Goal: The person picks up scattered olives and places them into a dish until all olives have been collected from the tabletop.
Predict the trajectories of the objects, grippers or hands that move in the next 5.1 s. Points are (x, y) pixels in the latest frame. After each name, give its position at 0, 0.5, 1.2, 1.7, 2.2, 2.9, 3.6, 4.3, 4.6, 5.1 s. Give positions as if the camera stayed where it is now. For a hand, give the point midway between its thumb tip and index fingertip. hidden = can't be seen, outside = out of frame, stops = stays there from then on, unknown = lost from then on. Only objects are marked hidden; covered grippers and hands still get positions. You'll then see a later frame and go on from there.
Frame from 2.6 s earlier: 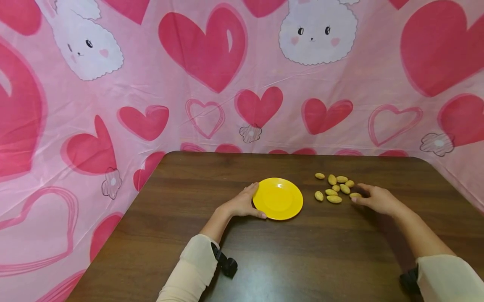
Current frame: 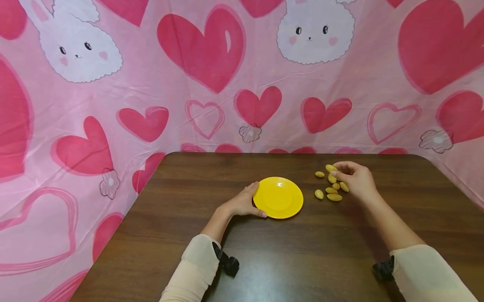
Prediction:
yellow-green olive: (331, 169) (313, 166) (289, 169) (279, 173) (274, 184) stops
right hand: (336, 169) (316, 167) (291, 170) (281, 174) (274, 184) (275, 186) (279, 185) (287, 182) (294, 181) (311, 178)

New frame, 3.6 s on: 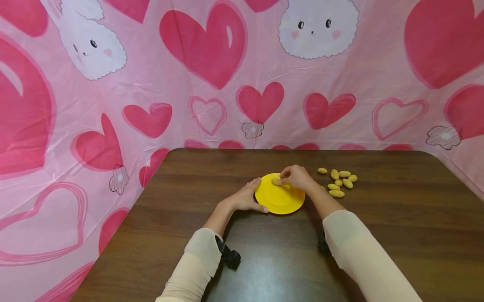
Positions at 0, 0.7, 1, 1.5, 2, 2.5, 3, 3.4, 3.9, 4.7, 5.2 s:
yellow-green olive: (347, 183) (347, 183) (347, 183) (347, 183) (347, 183) (347, 183) (347, 182) (347, 182) (347, 182) (342, 178) (335, 175)
right hand: (281, 181) (289, 179) (297, 177) (313, 175) (332, 176) (344, 179) (350, 182) (350, 182) (351, 182) (345, 177) (338, 175)

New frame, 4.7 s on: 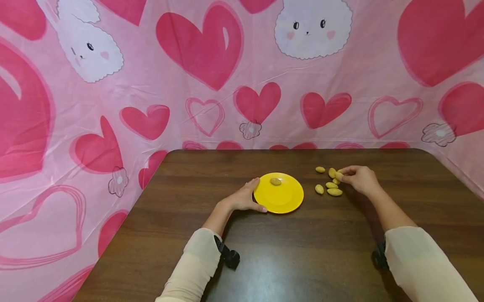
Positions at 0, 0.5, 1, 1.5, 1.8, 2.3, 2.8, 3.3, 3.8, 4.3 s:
yellow-green olive: (340, 176) (332, 174) (321, 173) (311, 173) (304, 174) (295, 175) (285, 178) (283, 180) stops
right hand: (342, 176) (335, 173) (324, 173) (314, 174) (306, 175) (297, 177) (287, 178) stops

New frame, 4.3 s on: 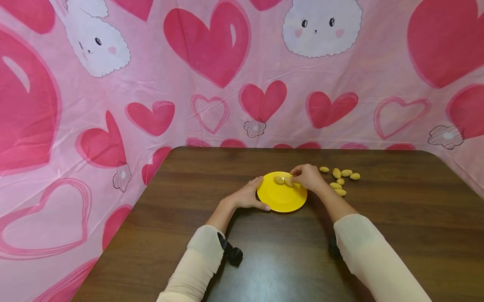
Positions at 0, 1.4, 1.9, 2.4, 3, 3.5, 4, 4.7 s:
yellow-green olive: (324, 169) (324, 169) (324, 169) (324, 169) (324, 169) (322, 170) (321, 166) (310, 166)
right hand: (291, 179) (318, 168) (326, 166) (329, 167) (327, 169) (325, 169) (323, 166) (312, 166)

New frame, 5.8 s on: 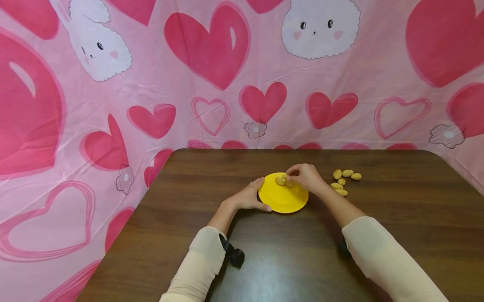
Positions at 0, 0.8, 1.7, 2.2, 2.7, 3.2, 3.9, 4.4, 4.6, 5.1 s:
yellow-green olive: (286, 177) (272, 187) stops
right hand: (288, 178) (272, 188) (271, 189) (275, 183) (293, 168) (308, 169) (331, 173) (351, 170) (358, 171) (364, 175)

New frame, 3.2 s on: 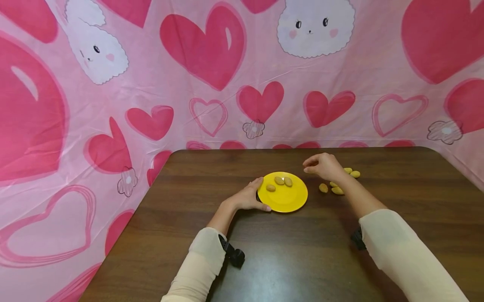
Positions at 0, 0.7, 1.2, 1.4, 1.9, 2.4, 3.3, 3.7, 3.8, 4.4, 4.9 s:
yellow-green olive: (355, 174) (355, 174) (355, 174) (355, 174) (355, 174) (354, 174) (351, 170) (346, 169) (345, 168) (333, 164) (313, 164)
right hand: (306, 168) (330, 172) (349, 168) (357, 169) (362, 173) (360, 174) (355, 170) (350, 169) (349, 169) (336, 166) (316, 165)

